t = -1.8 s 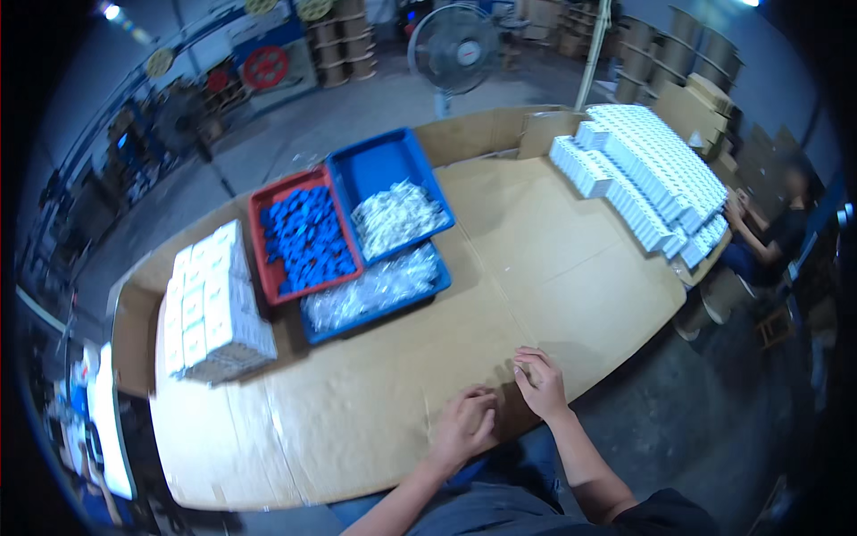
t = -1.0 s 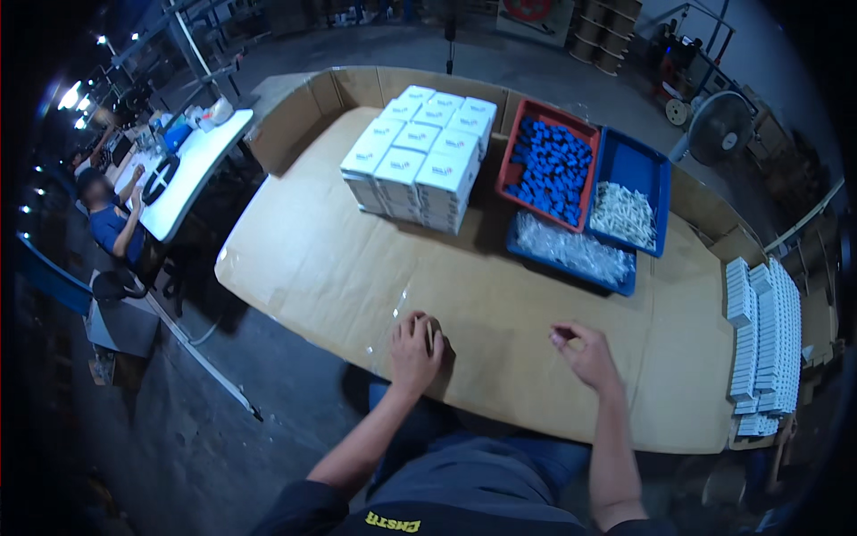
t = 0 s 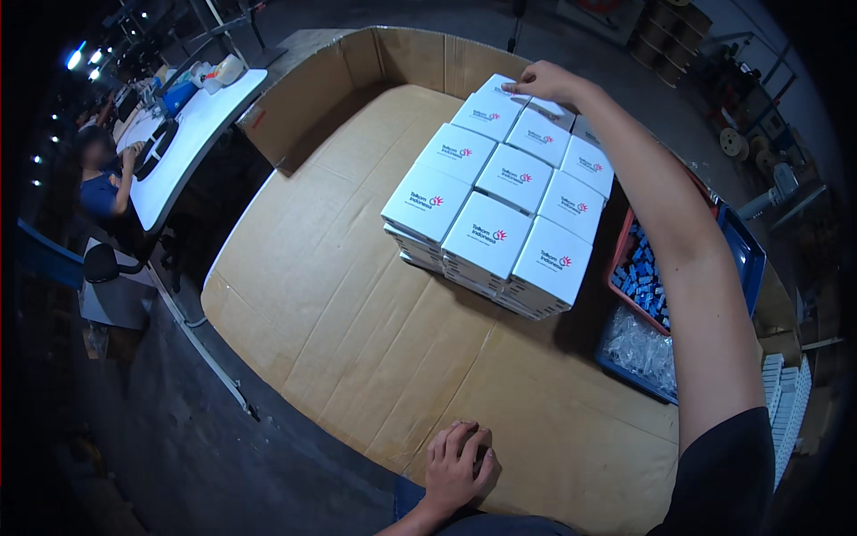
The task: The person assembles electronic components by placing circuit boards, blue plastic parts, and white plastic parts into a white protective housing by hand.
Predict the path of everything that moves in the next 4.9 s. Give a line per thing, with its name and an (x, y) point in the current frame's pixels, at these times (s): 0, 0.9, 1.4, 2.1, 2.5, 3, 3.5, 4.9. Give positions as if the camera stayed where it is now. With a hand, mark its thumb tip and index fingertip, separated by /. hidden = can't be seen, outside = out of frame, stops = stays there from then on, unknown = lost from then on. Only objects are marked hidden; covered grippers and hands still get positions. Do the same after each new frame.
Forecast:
white plastic housing base: (502, 94) (557, 38) (808, 351) (578, 500) (583, 499) (576, 505) (576, 509) (567, 506)
white plastic housing lid: (503, 90) (561, 29) (815, 327) (585, 503) (588, 502) (581, 507) (581, 510) (572, 507)
left hand: (489, 453)/(483, 433) (487, 449)/(480, 430) (483, 438)/(477, 422) (573, 486)/(581, 487) (583, 494)/(586, 486) (578, 502)/(581, 488) (577, 507)/(582, 490) (568, 500)/(574, 486)
right hand: (501, 93)/(523, 87) (550, 38)/(566, 32) (782, 340)/(812, 321) (609, 487)/(609, 476) (569, 521)/(604, 491) (563, 530)/(593, 491) (564, 535)/(595, 493) (571, 535)/(580, 490)

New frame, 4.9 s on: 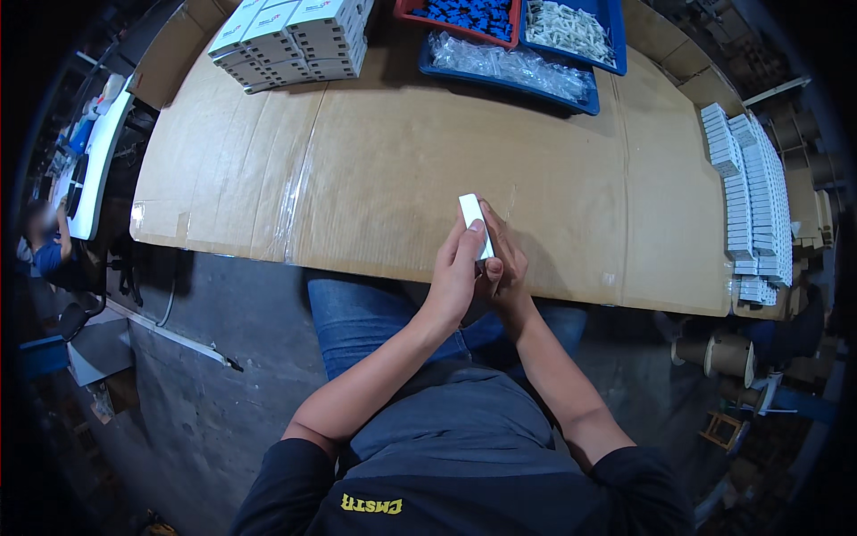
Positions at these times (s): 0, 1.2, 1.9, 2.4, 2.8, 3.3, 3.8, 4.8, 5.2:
white plastic housing base: (474, 226) (449, 211) (450, 211) (446, 215) (444, 217) (460, 238) (455, 260) (463, 268) (449, 233)
white plastic housing lid: (482, 225) (458, 210) (459, 211) (457, 215) (458, 218) (473, 235) (467, 257) (479, 267) (461, 235)
left hand: (472, 220)/(486, 216) (458, 212)/(442, 177) (456, 221)/(438, 180) (456, 234)/(433, 185) (453, 236)/(434, 189) (488, 286)/(443, 186) (483, 323)/(449, 207) (468, 303)/(458, 218) (456, 280)/(432, 193)
right hand: (498, 261)/(482, 204) (466, 252)/(463, 209) (472, 252)/(464, 210) (469, 258)/(462, 213) (470, 262)/(461, 217) (477, 231)/(455, 216) (452, 265)/(458, 219) (489, 273)/(463, 245) (482, 264)/(467, 218)

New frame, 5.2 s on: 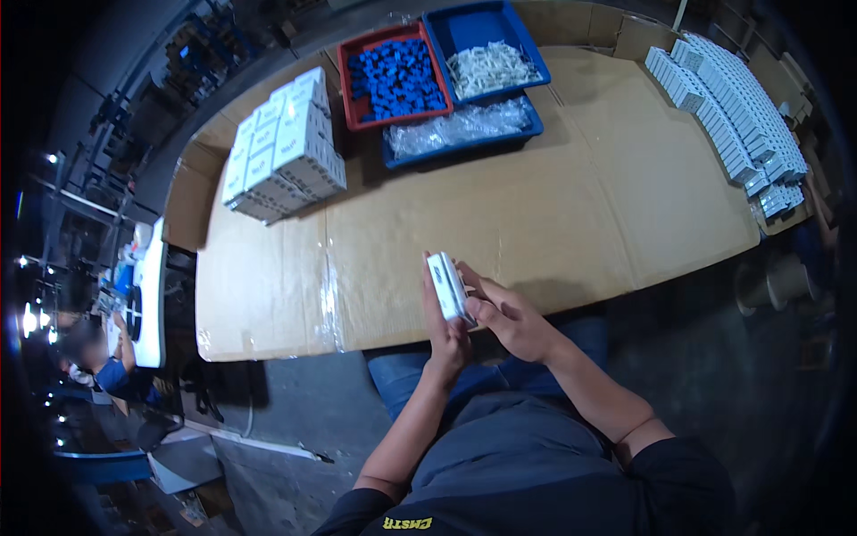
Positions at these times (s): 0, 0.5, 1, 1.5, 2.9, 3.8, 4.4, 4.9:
white plastic housing base: (445, 288) (470, 307) (469, 300) (442, 294) (446, 295) (434, 291) (450, 314) (455, 310)
white plastic housing lid: (455, 287) (481, 305) (478, 297) (452, 290) (455, 289) (444, 289) (462, 313) (465, 309)
left hand: (457, 322)/(428, 262) (445, 298)/(486, 289) (455, 292)/(492, 285) (431, 286)/(433, 264) (468, 322)/(413, 262) (422, 309)/(428, 264) (436, 334)/(428, 269) (456, 336)/(430, 274)
right hand: (473, 303)/(459, 272) (471, 347)/(463, 279) (483, 337)/(468, 270) (470, 315)/(459, 269) (470, 290)/(453, 283) (453, 321)/(449, 281) (481, 289)/(459, 302) (475, 286)/(460, 293)

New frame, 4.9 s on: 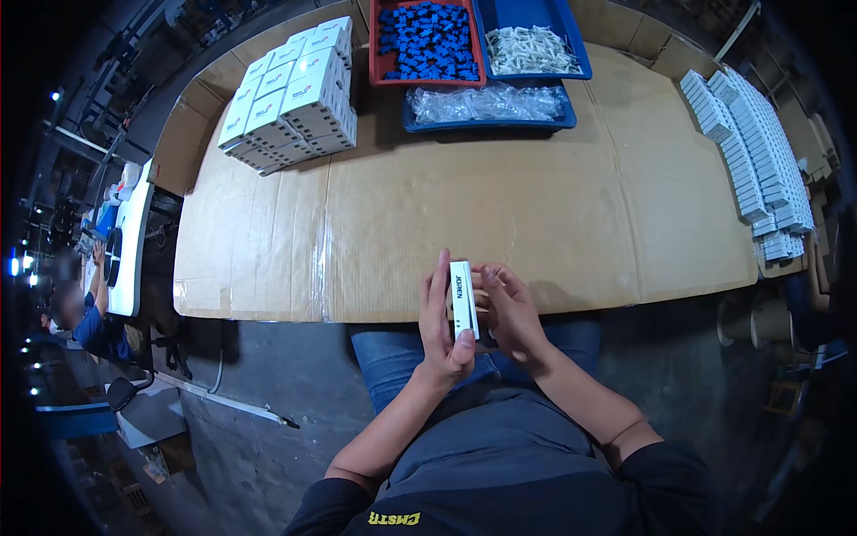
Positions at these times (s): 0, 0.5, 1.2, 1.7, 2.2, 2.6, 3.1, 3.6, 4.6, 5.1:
white plastic housing base: (461, 297) (455, 301) (456, 303) (454, 305) (441, 280) (475, 300) (463, 272) (442, 273) (454, 266) (469, 291)
white plastic housing lid: (471, 297) (466, 296) (467, 297) (466, 301) (451, 280) (486, 300) (473, 268) (453, 268) (461, 263) (477, 292)
left hand: (465, 330)/(439, 255) (472, 323)/(443, 266) (469, 328)/(442, 271) (466, 331)/(441, 271) (418, 283)/(431, 246) (452, 287)/(490, 278) (481, 295)/(467, 267) (439, 269)/(463, 267) (480, 295)/(433, 240) (450, 269)/(485, 276)
right hand: (483, 273)/(463, 277) (467, 304)/(456, 277) (472, 303)/(455, 280) (474, 304)/(457, 282) (463, 330)/(468, 262) (468, 344)/(478, 272) (510, 286)/(475, 242) (471, 297)/(464, 260) (486, 286)/(476, 249) (467, 320)/(467, 262)

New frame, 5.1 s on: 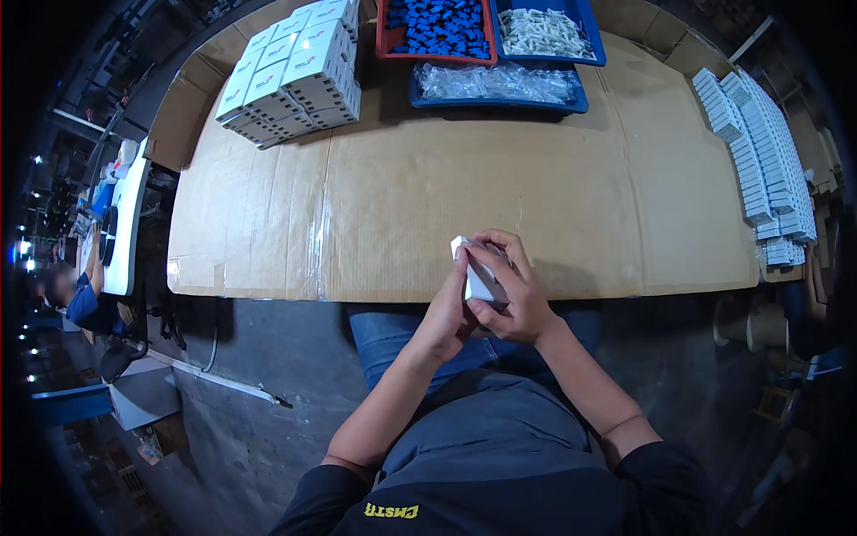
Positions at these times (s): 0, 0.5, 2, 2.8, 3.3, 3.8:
white plastic housing base: (473, 273) (468, 273) (455, 263) (456, 274) (459, 275) (453, 264)
white plastic housing lid: (481, 275) (477, 273) (466, 260) (465, 269) (469, 270) (466, 262)
left hand: (454, 250)/(489, 259) (453, 259)/(490, 262) (462, 274)/(439, 229) (476, 306)/(442, 236) (466, 300)/(448, 242) (469, 300)/(438, 232)
right hand: (470, 304)/(472, 243) (472, 307)/(474, 245) (474, 291)/(471, 255) (463, 278)/(449, 261) (475, 273)/(462, 296) (477, 271)/(462, 267)

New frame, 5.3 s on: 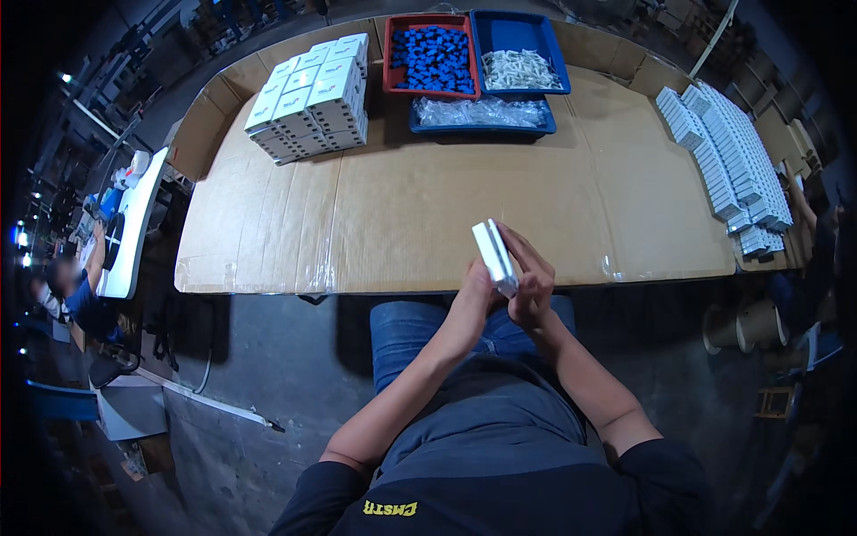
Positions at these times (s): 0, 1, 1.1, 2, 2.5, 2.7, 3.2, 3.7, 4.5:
white plastic housing base: (491, 257) (454, 256) (452, 259) (451, 243) (450, 250) (452, 251) (432, 228) (441, 213) (447, 226)
white plastic housing lid: (502, 253) (463, 251) (461, 253) (459, 240) (472, 231) (486, 232) (499, 216) (501, 205) (506, 233)
left hand: (481, 263)/(499, 251) (447, 251)/(468, 248) (442, 254)/(462, 250) (445, 237)/(448, 220) (437, 240)/(447, 223) (433, 233)/(443, 221) (434, 253)/(402, 203) (435, 240)/(420, 193) (441, 253)/(428, 206)
right hand: (529, 278)/(497, 231) (480, 268)/(474, 239) (482, 265)/(472, 238) (460, 266)/(467, 225) (480, 250)/(472, 222) (502, 231)/(489, 220) (529, 225)/(526, 221) (508, 224)/(505, 206) (511, 254)/(515, 233)

